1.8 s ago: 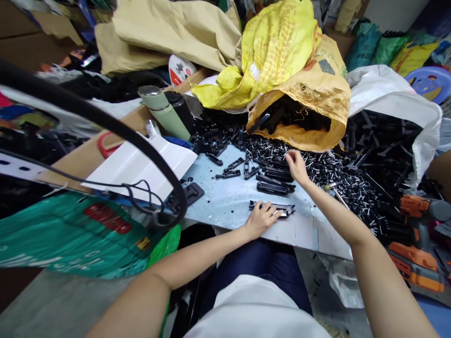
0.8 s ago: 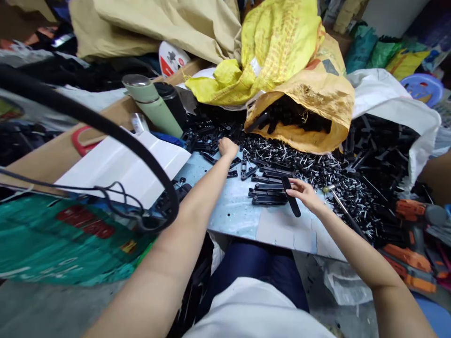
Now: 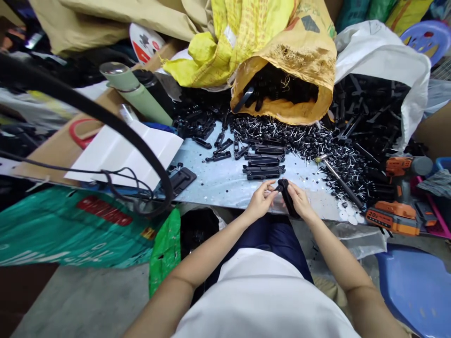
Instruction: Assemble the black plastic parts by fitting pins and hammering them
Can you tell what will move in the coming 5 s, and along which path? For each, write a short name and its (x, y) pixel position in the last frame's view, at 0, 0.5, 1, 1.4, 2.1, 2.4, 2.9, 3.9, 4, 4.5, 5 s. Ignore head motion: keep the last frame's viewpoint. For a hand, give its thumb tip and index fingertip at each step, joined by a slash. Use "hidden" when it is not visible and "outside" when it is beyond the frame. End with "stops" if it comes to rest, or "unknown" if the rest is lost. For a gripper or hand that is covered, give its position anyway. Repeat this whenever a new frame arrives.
long flat black plastic body: (288, 198) (294, 200) (290, 195) (286, 199) (277, 199) (272, 198) (270, 197) (264, 199) (263, 199) (263, 200) (284, 198)
short black plastic link: (273, 190) (276, 193) (283, 189) (272, 194) hidden hidden hidden hidden hidden hidden (273, 206)
black plastic T-shaped arm: hidden hidden hidden hidden hidden (316, 178) (295, 209) (294, 208) (294, 206) (300, 202) (306, 206)
left hand: (277, 191)/(277, 183) (280, 193)/(284, 188) (281, 191)/(286, 179) (275, 195)/(277, 181) (271, 197)/(278, 193) (279, 202)/(281, 196) (283, 200)/(286, 196) (286, 216)/(282, 198) (286, 213)/(281, 196) (284, 207)/(281, 196) (301, 170)/(305, 168)
right hand: (288, 186)/(280, 177) (292, 191)/(283, 179) (289, 196)/(287, 177) (298, 170)/(293, 162) (349, 132)/(347, 138) (320, 178)/(326, 176) (294, 213)/(299, 208) (287, 212)/(291, 209) (287, 210)/(290, 207) (288, 205)/(291, 202) (302, 210)/(304, 206)

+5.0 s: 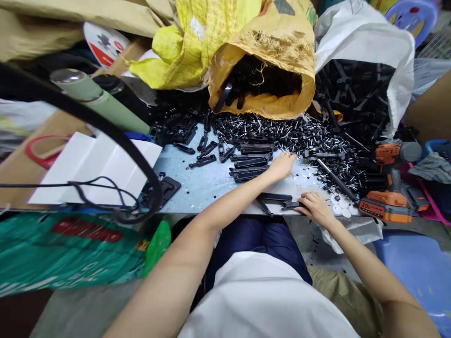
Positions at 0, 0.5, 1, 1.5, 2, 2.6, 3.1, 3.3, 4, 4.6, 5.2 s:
long flat black plastic body: (276, 197) (276, 197) (276, 197) (275, 197) (276, 197) (276, 198) (274, 197) (270, 200) (264, 195) (286, 280) (242, 183)
black plastic T-shaped arm: (297, 204) (301, 205) (301, 205) (301, 205) (301, 205) (305, 205) (301, 202) (294, 207) (286, 200) hidden hidden
left hand: (289, 167)/(294, 163) (287, 150)/(287, 152) (259, 173)/(260, 176) (261, 192)/(258, 196) (258, 197)/(265, 190) (289, 211)/(287, 196) (281, 206)/(279, 191) (277, 215)/(275, 196) (271, 187)/(262, 190) (269, 295)/(289, 244) (253, 187)/(257, 172)
right hand: (293, 208)/(296, 203) (320, 140)/(319, 139) (300, 181)/(299, 179) (291, 200)/(289, 202) (289, 198)/(289, 201) (292, 207)/(289, 197) (296, 205)/(305, 200) (290, 208)/(300, 204) (281, 201)/(295, 199) (300, 252)/(271, 224) (251, 142)/(261, 135)

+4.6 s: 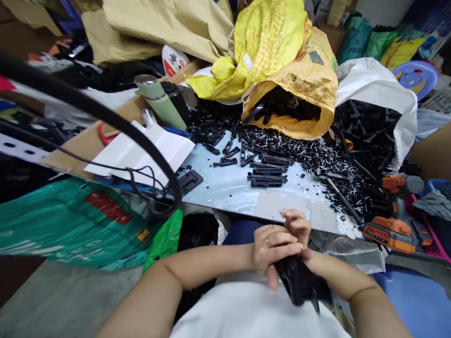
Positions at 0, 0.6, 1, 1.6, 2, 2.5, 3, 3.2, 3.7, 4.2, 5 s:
long flat black plastic body: (296, 277) (255, 187) (249, 189) stops
long flat black plastic body: hidden hidden hidden (275, 122) (293, 204) (284, 203) (286, 202) (281, 200) (274, 203) (269, 206) (269, 207)
short black plastic link: hidden hidden hidden (222, 144) (269, 202) (271, 194) (278, 198) (272, 197) hidden hidden hidden
black plastic T-shaped arm: hidden hidden hidden hidden hidden (334, 175) (334, 175) (334, 175) (318, 176) (295, 218) (297, 214)
left hand: (281, 287)/(298, 249) (264, 194)/(271, 180) (243, 154)/(242, 149) (227, 145)/(226, 141) (266, 204)/(269, 203) (273, 196)/(276, 187) (279, 198)/(282, 187) (271, 200)/(275, 190) (276, 206)/(279, 199) (288, 226)/(285, 206) (288, 222)/(286, 210)
right hand: (311, 253)/(285, 225) (270, 154)/(279, 149) (270, 114)/(276, 111) (280, 122)/(277, 125) (304, 214)/(303, 211) (282, 196)/(276, 184) (282, 206)/(282, 187) (281, 204)/(278, 189) (317, 188)/(315, 182) (293, 223)/(295, 219) (295, 219)/(298, 216)

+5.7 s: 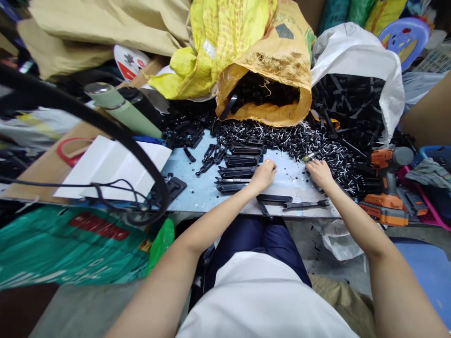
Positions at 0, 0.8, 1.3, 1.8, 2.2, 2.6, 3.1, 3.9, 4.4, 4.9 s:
black plastic T-shaped arm: (306, 205) (306, 205) (306, 205) (303, 205) (298, 205) (302, 206) (302, 206) (302, 206) (295, 207) (294, 204)
left hand: (273, 171)/(276, 172) (255, 194)/(261, 198) (259, 196)/(263, 195) (288, 211)/(286, 196) (288, 210)/(287, 199) (270, 211)/(263, 214) (267, 207)/(266, 209) (274, 214)/(271, 211) (276, 210)/(280, 202) (278, 192)/(275, 199)
right hand: (309, 168)/(306, 169) (295, 196)/(294, 197) (292, 202)/(287, 197) (292, 208)/(290, 195) (295, 208)/(287, 198) (266, 213)/(257, 196) (263, 210)/(258, 196) (260, 205)/(256, 194) (285, 209)/(288, 193) (297, 208)/(307, 209)

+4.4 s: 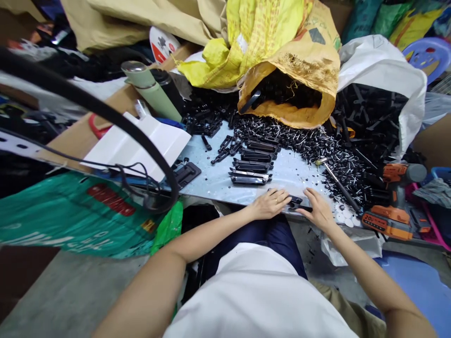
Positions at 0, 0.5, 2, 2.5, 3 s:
long flat black plastic body: (285, 199) (281, 201) (233, 191) stops
orange and grey cordless drill: (397, 200) (397, 200) (395, 199) (402, 175) (269, 112)
left hand: (284, 210)/(288, 202) (289, 192)/(284, 199) (277, 166)/(268, 153) (281, 161)/(271, 148) (286, 165)/(276, 149)
right hand: (293, 210)/(296, 195) (306, 211)/(314, 213) (382, 179)/(386, 184) (368, 163)/(374, 160) (263, 126)/(261, 123)

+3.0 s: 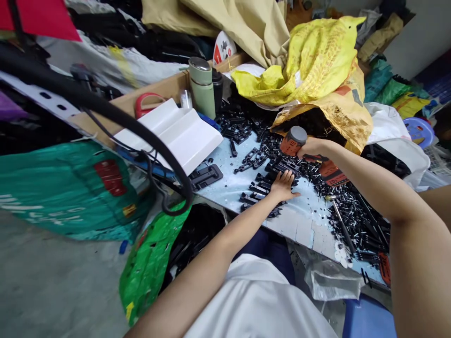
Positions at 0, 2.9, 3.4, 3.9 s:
orange and grey cordless drill: (311, 152) (335, 170) (334, 174) (326, 182)
left hand: (300, 193)/(294, 175) (286, 179)/(285, 169) (283, 180)/(284, 170) (286, 200)/(281, 186)
right hand: (298, 158)/(297, 155) (316, 172)/(321, 171) (318, 182)/(319, 180) (311, 188)/(312, 184)

